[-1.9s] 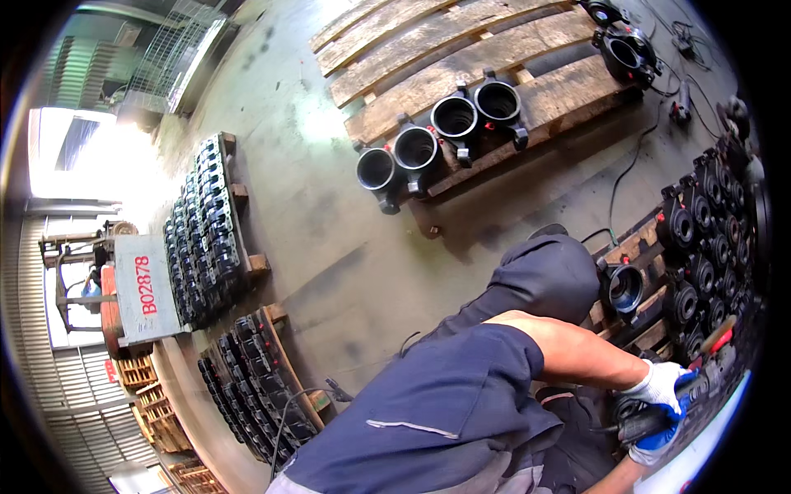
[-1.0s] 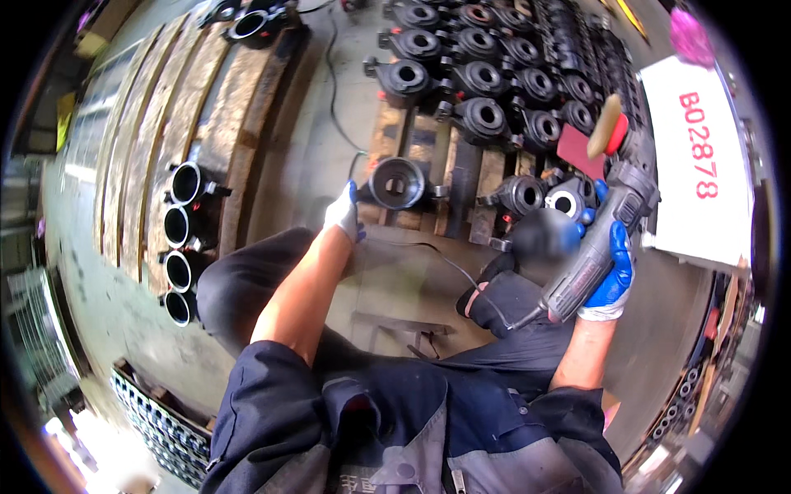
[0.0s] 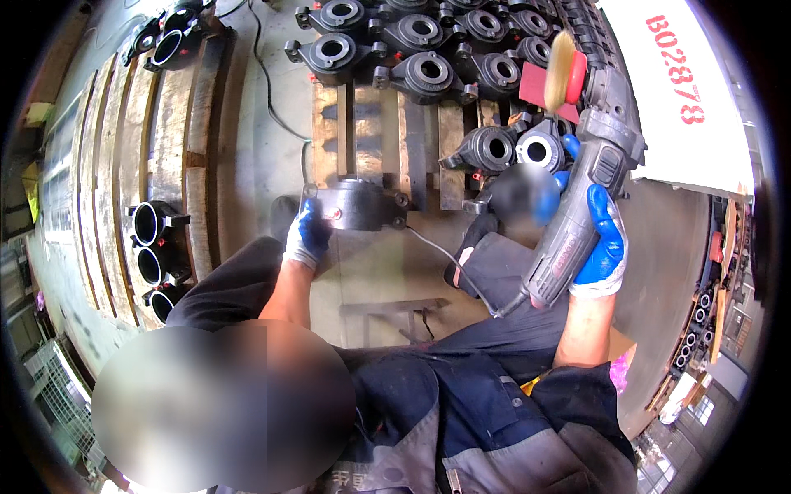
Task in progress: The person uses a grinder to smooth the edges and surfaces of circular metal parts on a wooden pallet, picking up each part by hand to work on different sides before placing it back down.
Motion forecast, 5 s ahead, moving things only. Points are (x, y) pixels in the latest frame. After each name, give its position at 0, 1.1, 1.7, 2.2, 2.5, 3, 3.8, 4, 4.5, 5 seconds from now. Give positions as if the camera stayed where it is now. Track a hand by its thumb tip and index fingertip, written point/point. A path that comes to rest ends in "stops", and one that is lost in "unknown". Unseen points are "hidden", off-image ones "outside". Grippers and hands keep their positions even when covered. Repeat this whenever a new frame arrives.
grey angle grinder with wire brush: (587, 185) (587, 189) (592, 189) (586, 185) (587, 188) (582, 187) (579, 181) (582, 185) (579, 183) (572, 178)
black round metal housing with two flanges: (356, 205) (353, 196) (355, 193) (353, 194) (354, 183) (351, 177) (370, 174) (366, 172) (337, 189) (324, 212)
left hand: (326, 223)/(322, 202) (304, 185)/(327, 179) (292, 193)/(319, 182) (294, 192)/(320, 183) (307, 177)/(325, 174) (332, 199)/(331, 197) (338, 146)/(343, 138) (333, 148)/(339, 136) (295, 179)/(298, 171) (290, 186)/(299, 177)
right hand: (599, 191)/(574, 151) (592, 196)/(566, 153) (597, 200)/(574, 161) (588, 195)/(567, 154) (593, 199)/(570, 158) (591, 197)/(568, 159) (586, 196)/(562, 166) (586, 201)/(563, 171) (580, 197)/(557, 165) (572, 192)/(550, 161)

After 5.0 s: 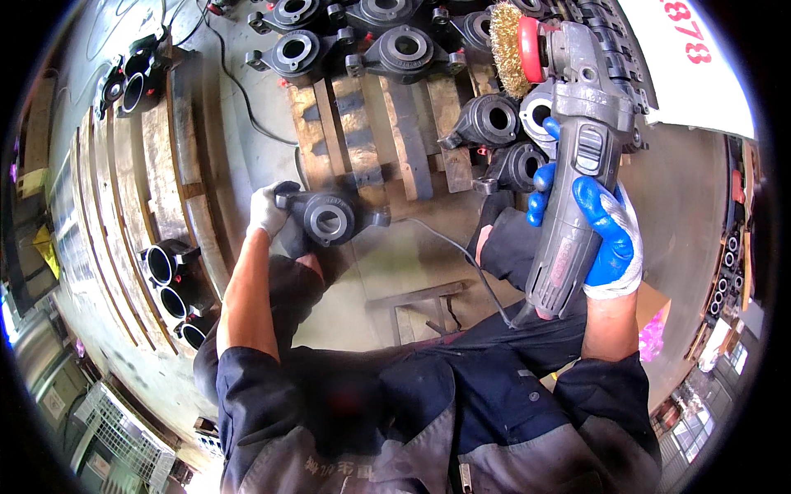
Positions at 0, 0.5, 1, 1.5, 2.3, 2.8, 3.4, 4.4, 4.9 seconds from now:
grey angle grinder with wire brush: (583, 161) (595, 161) (593, 166) (588, 161) (580, 164) (590, 180) (585, 175) (554, 163) (553, 158)
black round metal housing with two flanges: (329, 216) (332, 226) (333, 226) (329, 244) (345, 246) (363, 284) (345, 191) (322, 189) (318, 195)
left hand: (288, 198)/(295, 187) (303, 213)/(304, 205) (284, 214)/(304, 200) (297, 210)/(300, 212) (314, 232)/(309, 232) (327, 267)/(313, 259) (291, 188)/(296, 193) (255, 202)/(281, 180) (255, 213)/(280, 192)
right hand: (585, 184)/(555, 137) (600, 181)/(573, 148) (599, 184)/(570, 153) (596, 182)/(560, 145) (588, 191)/(560, 155) (591, 204)/(561, 166) (583, 190)/(561, 165) (549, 160)/(538, 142) (551, 157)/(537, 141)

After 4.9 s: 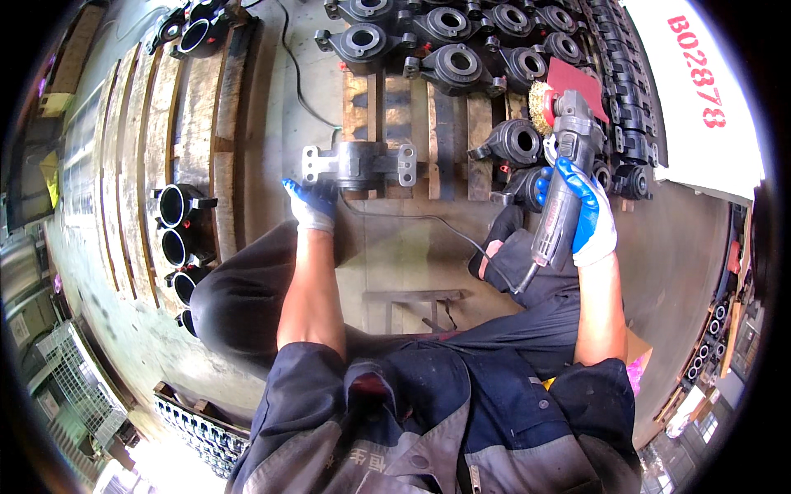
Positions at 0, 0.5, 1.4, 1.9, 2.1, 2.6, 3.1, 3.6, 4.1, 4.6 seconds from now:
grey angle grinder with wire brush: (569, 173) (569, 172) (537, 161) (626, 166) (643, 182) (636, 189) (637, 187) (613, 177) (596, 189) (530, 201)
black round metal housing with two flanges: (358, 165) (357, 168) (357, 168) (347, 164) (359, 163) (353, 161) (355, 150) (380, 148) (393, 138) (382, 142)
left hand: (283, 178)/(310, 166) (286, 187)/(308, 180) (503, 183)/(491, 147) (310, 144)/(310, 150) (346, 131)/(355, 134) (382, 119)/(386, 123) (366, 151)/(351, 124) (355, 160)/(397, 134) (392, 179)/(405, 123) (519, 176)/(528, 187)
right hand: (568, 170)/(558, 158) (566, 167)/(553, 154) (545, 167)/(522, 142) (654, 162)/(617, 114) (661, 183)/(633, 137) (654, 192)/(626, 155) (655, 193)/(624, 156) (627, 183)/(596, 149) (603, 198)/(582, 160) (535, 206)/(525, 178)

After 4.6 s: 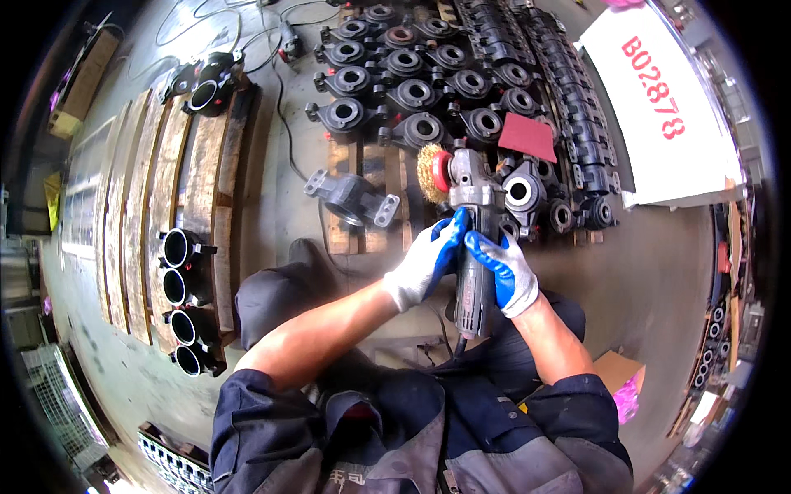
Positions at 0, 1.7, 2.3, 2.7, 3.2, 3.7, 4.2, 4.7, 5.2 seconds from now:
grey angle grinder with wire brush: (476, 237) (438, 249) (430, 249) (430, 255) (436, 246) (433, 258) (431, 259) (432, 273) (437, 259)
left hand: (463, 217)/(476, 227) (323, 179)/(313, 190) (345, 194)/(319, 188) stops
right hand: (478, 240)/(470, 219) (425, 255)/(428, 244) (413, 254)/(419, 245) (413, 264)/(425, 252) (419, 251)/(427, 240) (420, 271)/(426, 250) (416, 271)/(426, 257) (420, 288)/(424, 273) (425, 270)/(430, 248)

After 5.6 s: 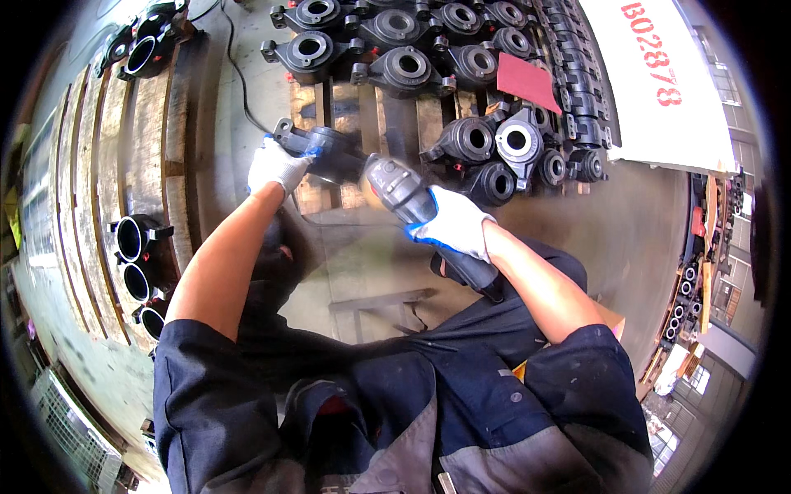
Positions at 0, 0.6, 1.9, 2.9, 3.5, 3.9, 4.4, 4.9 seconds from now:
grey angle grinder with wire brush: (428, 220) (427, 228) (520, 165) (558, 175) (560, 179) (547, 180) (496, 197) (446, 215)
black round metal housing with two flanges: (329, 154) (328, 153) (320, 149) (323, 150) (338, 173) (329, 173) (340, 167) (341, 169)
left hand: (312, 151)/(275, 145) (311, 151)/(274, 145) (340, 197)/(323, 198) (322, 119)/(290, 143) (310, 181)/(342, 134) (309, 180)/(344, 142) (334, 198)/(310, 144) (330, 191)/(319, 153)
right hand: (410, 233)/(419, 217) (416, 249)/(420, 221) (507, 159)/(502, 138) (549, 173)/(540, 147) (551, 180)/(541, 151) (538, 178)/(528, 153) (479, 200)/(478, 179) (433, 224)/(444, 200)

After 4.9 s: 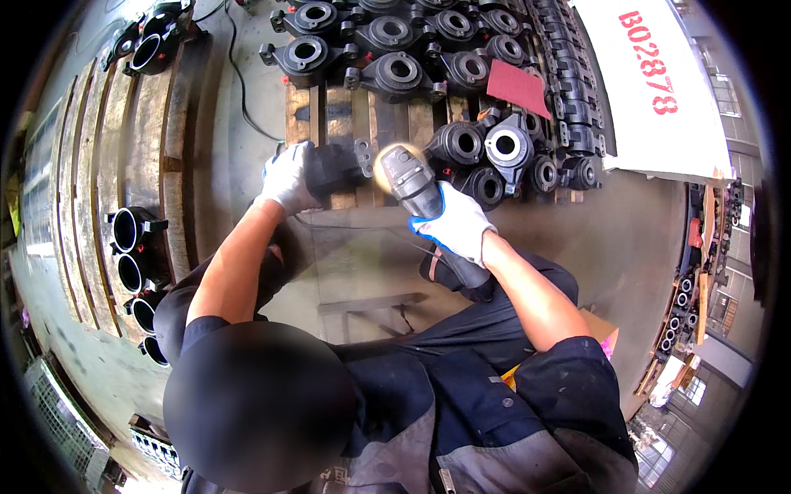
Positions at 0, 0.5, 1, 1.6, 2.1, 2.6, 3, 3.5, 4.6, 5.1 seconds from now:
grey angle grinder with wire brush: (433, 216) (429, 207) (416, 185) (416, 183) (427, 198) (412, 222) (471, 198) (487, 186) (459, 161) (474, 168)
left hand: (321, 191)/(312, 154) (325, 201)/(313, 144) (324, 204)/(316, 144) (321, 191)/(316, 153) (322, 191)/(314, 152) (303, 196)/(304, 164) (301, 195)/(303, 158) (415, 208)/(428, 192) (455, 157)/(471, 148) (471, 172)/(481, 143)
right hand: (419, 225)/(431, 202) (413, 214)/(426, 193) (396, 188)/(412, 169) (395, 186)/(415, 169) (409, 208)/(425, 187) (395, 236)/(391, 201) (450, 204)/(451, 167) (481, 183)/(472, 159) (467, 177)/(454, 145) (489, 170)/(469, 140)

